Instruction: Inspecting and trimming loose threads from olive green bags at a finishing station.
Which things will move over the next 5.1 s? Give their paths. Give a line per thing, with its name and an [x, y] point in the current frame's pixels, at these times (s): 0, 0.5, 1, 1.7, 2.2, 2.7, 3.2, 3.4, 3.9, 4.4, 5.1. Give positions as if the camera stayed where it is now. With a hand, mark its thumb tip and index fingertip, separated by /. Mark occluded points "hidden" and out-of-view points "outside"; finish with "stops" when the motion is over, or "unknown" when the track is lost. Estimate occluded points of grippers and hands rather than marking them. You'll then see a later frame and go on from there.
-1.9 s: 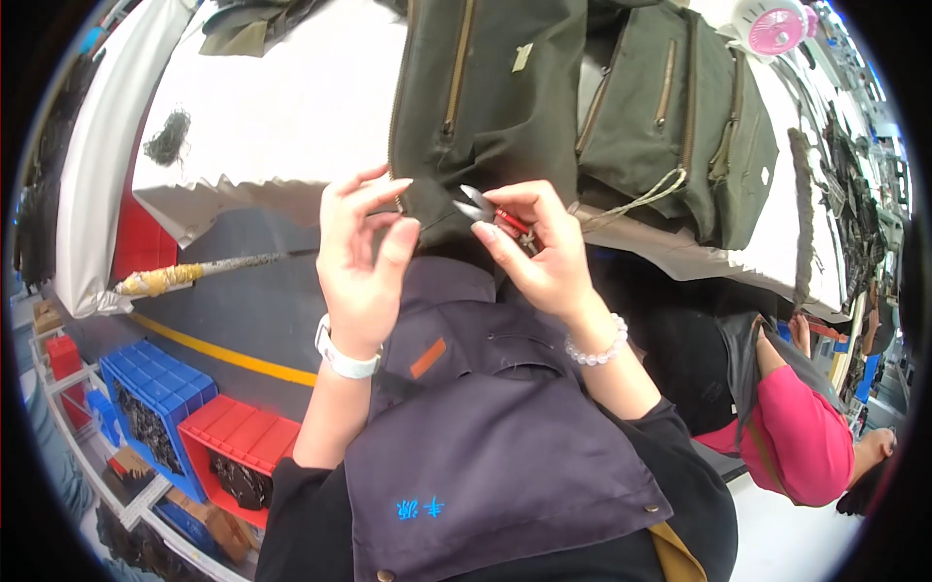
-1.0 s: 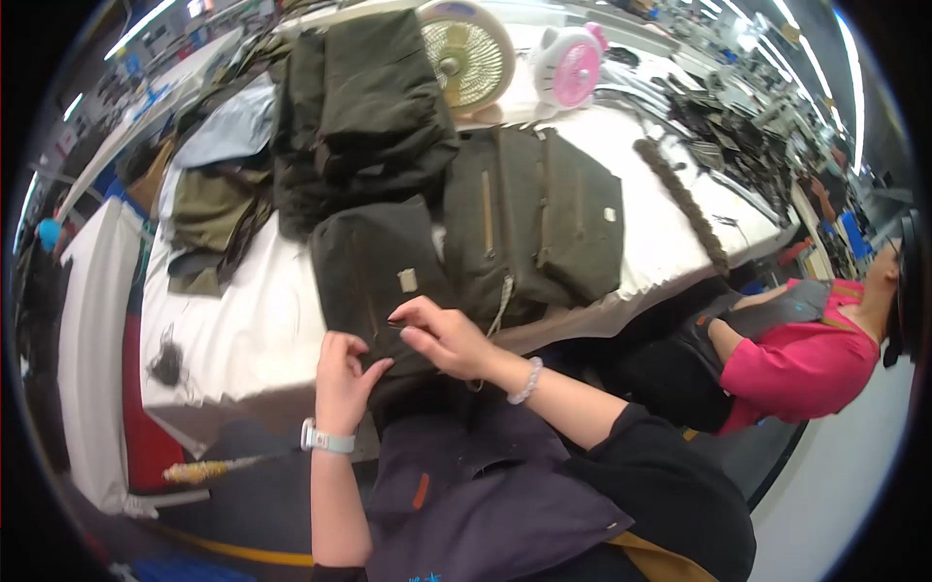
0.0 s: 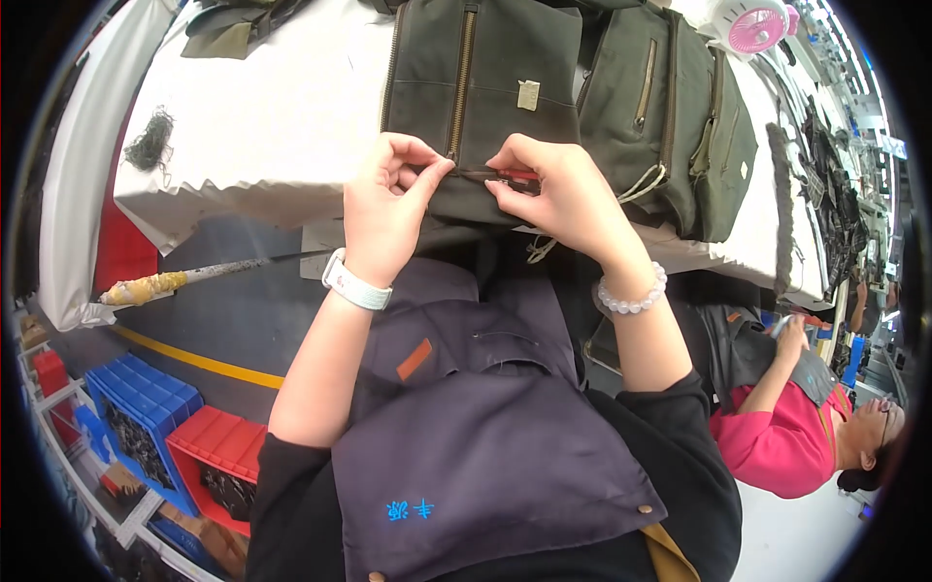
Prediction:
red-handled thread snips: [499, 176] [502, 179] [513, 160] [457, 276] [447, 261] [444, 257] [454, 259] [452, 257] [452, 225] [583, 188] [609, 232]
olive green zippered bag: [481, 109] [481, 111] [481, 124] [477, 128] [476, 131] [474, 132] [477, 132] [477, 131] [476, 124] [507, 107] [492, 102]
left hand: [446, 166]/[432, 160] [444, 160]/[404, 175] [296, 146]/[265, 119] [408, 264]/[382, 234] [398, 261]/[383, 241] [398, 260]/[384, 248] [407, 265]/[397, 253] [405, 262]/[397, 253] [418, 275]/[411, 246] [505, 278]/[519, 260] [518, 226]/[512, 196]
right hand: [498, 182]/[506, 166] [499, 190]/[504, 171] [504, 174]/[509, 156] [450, 288]/[452, 256] [440, 273]/[448, 250] [444, 269]/[449, 249] [453, 273]/[459, 252] [452, 273]/[460, 253] [400, 253]/[453, 218] [526, 175]/[532, 203] [577, 224]/[564, 184]

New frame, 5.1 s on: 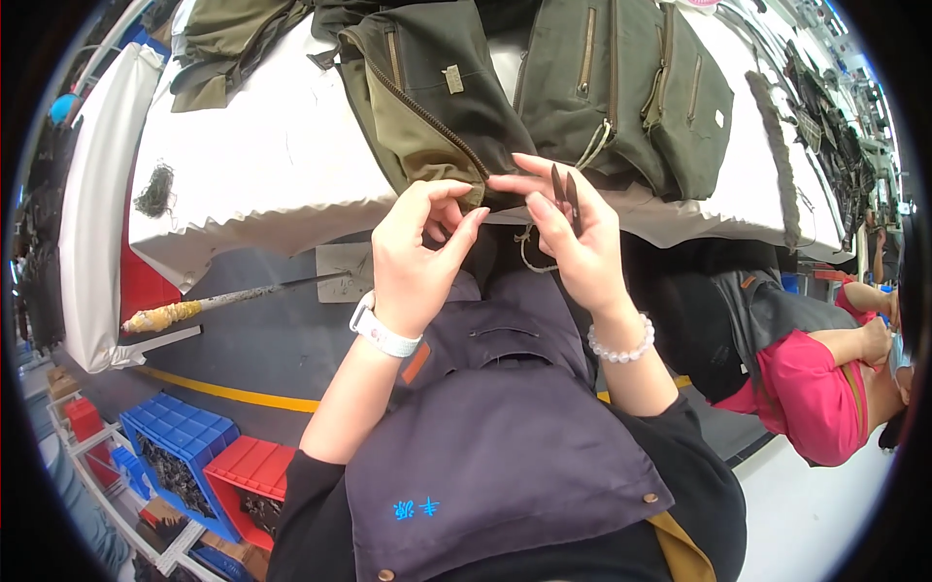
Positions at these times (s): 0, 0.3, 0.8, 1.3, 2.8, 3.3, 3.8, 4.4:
red-handled thread snips: [566, 204] [548, 221] [522, 231] [513, 234] [513, 228] [508, 231] [509, 230] [528, 237]
left hand: [477, 215]/[465, 188] [469, 214]/[458, 201] [461, 219]/[446, 199] [458, 221]/[449, 213] [470, 221]/[456, 201] [462, 211]/[457, 204] [448, 211]/[443, 207] [454, 229]/[447, 201]
right hand: [528, 201]/[515, 166] [535, 230]/[531, 196] [500, 235]/[516, 213] [494, 235]/[511, 220] [502, 234]/[515, 214] [495, 233]/[508, 214] [484, 236]/[504, 223] [480, 228]/[480, 217]

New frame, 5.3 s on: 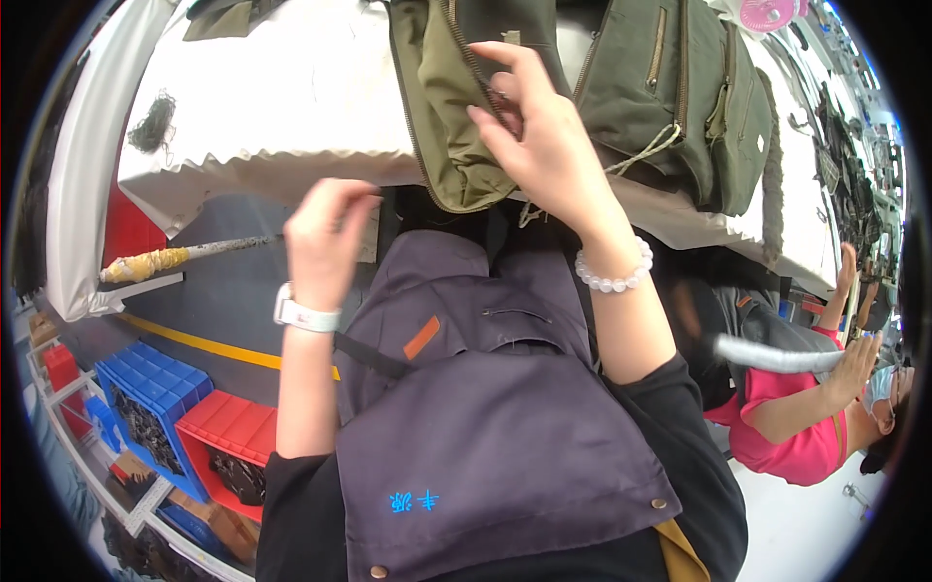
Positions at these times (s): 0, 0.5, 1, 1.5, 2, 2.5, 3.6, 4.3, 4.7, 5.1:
red-handled thread snips: [504, 105] [598, 179] [707, 290] [535, 225] [464, 296] [467, 294] [469, 286] [465, 281] [467, 285] [473, 270]
olive green zippered bag: [469, 90] [453, 125] [506, 220] [432, 238] [421, 236] [425, 232] [433, 226] [432, 222] [428, 228] [440, 223]
left hand: [370, 201]/[365, 191] [345, 176]/[302, 149] [391, 209]/[417, 169] [356, 243]/[391, 208] [358, 243]/[393, 209] [360, 239]/[395, 205] [375, 236]/[405, 204] [371, 236]/[402, 204] [383, 241]/[411, 210] [392, 239]/[421, 208]
right hand: [478, 117]/[487, 52] [532, 170]/[586, 65] [644, 245]/[663, 205] [502, 246]/[493, 189] [457, 303]/[436, 269] [458, 303]/[439, 271] [459, 300]/[447, 263] [454, 299]/[447, 265] [458, 301]/[449, 269] [459, 290]/[455, 244]

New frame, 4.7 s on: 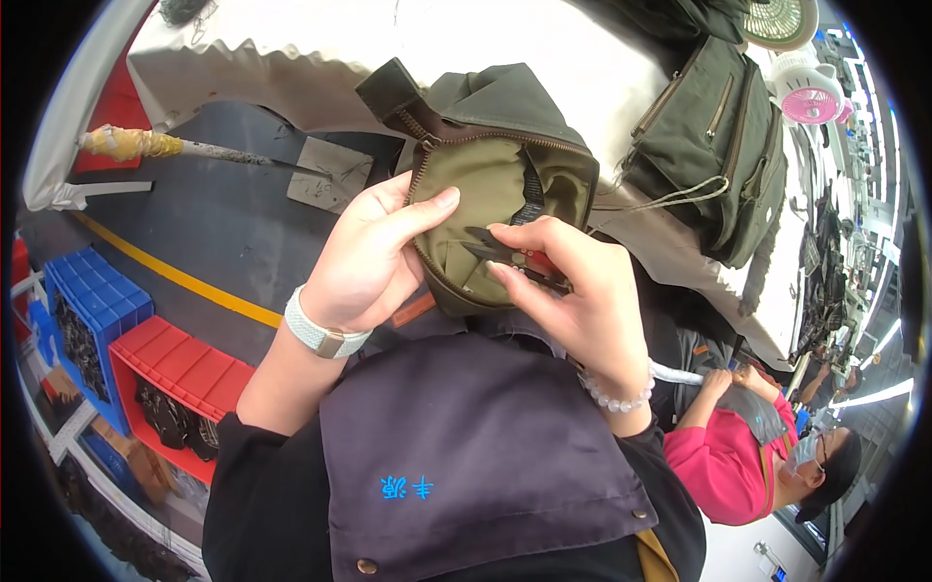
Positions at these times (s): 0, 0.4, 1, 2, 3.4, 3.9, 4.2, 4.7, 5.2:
red-handled thread snips: [517, 258] [532, 245] [521, 192] [467, 272] [482, 262] stops
olive green zippered bag: [498, 189] [512, 188] [491, 235] [475, 213] [477, 211] [476, 211] [479, 211] stops
left hand: [450, 186]/[481, 165] [460, 187]/[492, 167] [451, 233]/[473, 211] [423, 243]/[429, 211] [435, 245]/[442, 211] stops
right hand: [500, 272]/[505, 237] [510, 260]/[522, 213] [478, 215]/[504, 172] [457, 263]/[455, 253] [461, 269]/[475, 254] stops

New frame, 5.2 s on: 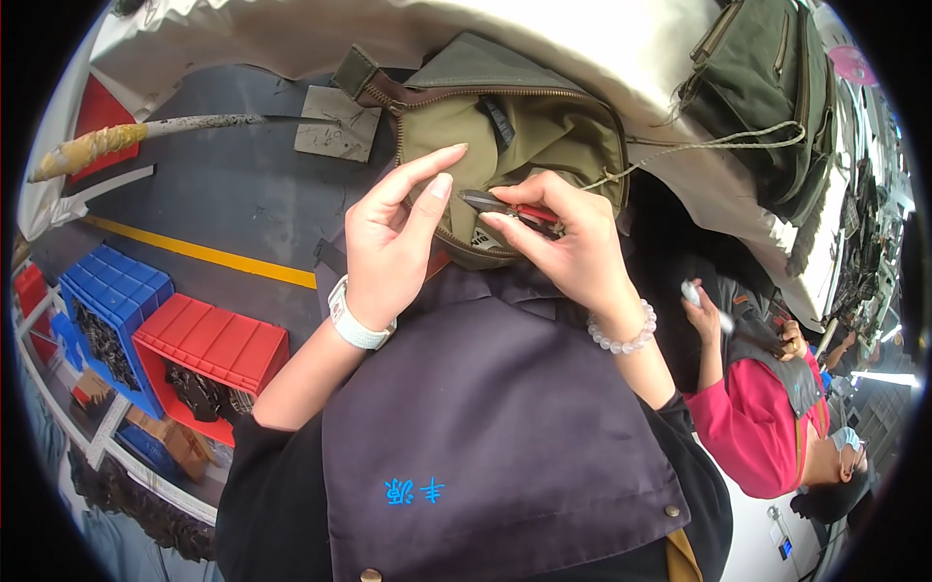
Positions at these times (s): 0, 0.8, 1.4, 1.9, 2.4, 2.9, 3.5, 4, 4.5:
red-handled thread snips: [511, 211] [538, 197] [500, 188] [534, 176] [499, 189] [545, 147] [518, 185] [562, 197] [526, 211]
olive green zippered bag: [510, 150] [509, 147] [518, 153] [517, 152] [525, 157] [524, 156] [527, 158] [509, 156] [511, 159]
left hand: [449, 184]/[455, 145] [463, 208]/[461, 144] [466, 225]/[470, 155] [462, 219]/[465, 143] [461, 227]/[471, 151] [469, 226]/[467, 144] [472, 227]/[475, 143] [451, 195]/[448, 141] [455, 201]/[455, 148]
right hand: [490, 221]/[508, 200] [502, 200]/[505, 171] [483, 217]/[489, 203] [489, 201]/[493, 192] [482, 220]/[492, 212] [520, 166]/[520, 178] [486, 214]/[496, 209] [526, 207]/[538, 210] [505, 224]/[522, 212]

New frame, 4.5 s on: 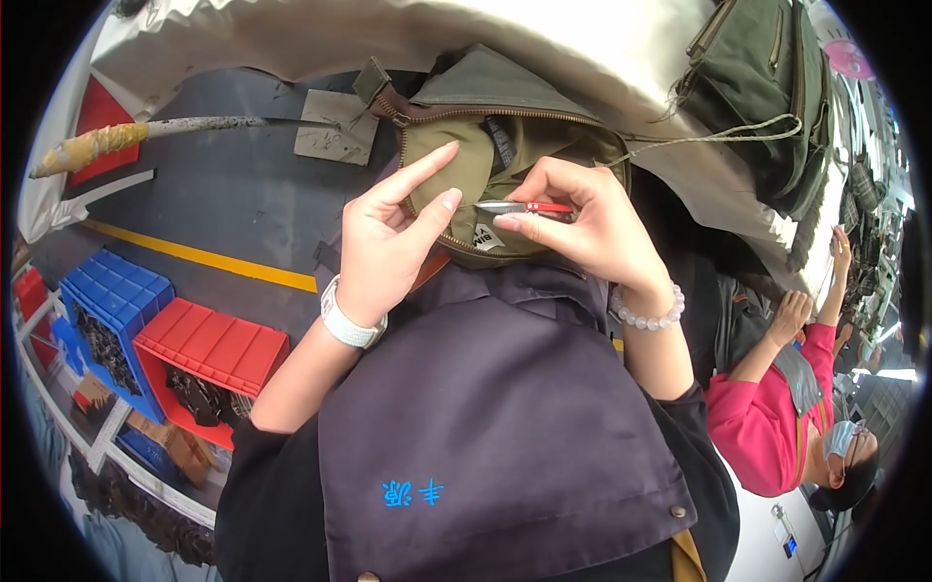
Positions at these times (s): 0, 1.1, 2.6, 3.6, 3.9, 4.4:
red-handled thread snips: [526, 208] [529, 198] [658, 228] [591, 405] [626, 353] [693, 219]
olive green zippered bag: [510, 157] [508, 154] [480, 174] [525, 206] [427, 157] [469, 311]
left hand: [455, 199]/[454, 147] [408, 171]/[447, 151] [367, 185]/[358, 146] [364, 86]/[435, 76] [270, 177]/[298, 113] [306, 406]/[285, 246]
right hand: [504, 222]/[522, 210] [490, 227]/[502, 194] [598, 207]/[632, 211] [568, 392]/[522, 387] [671, 244]/[661, 203] [596, 253]/[646, 93]

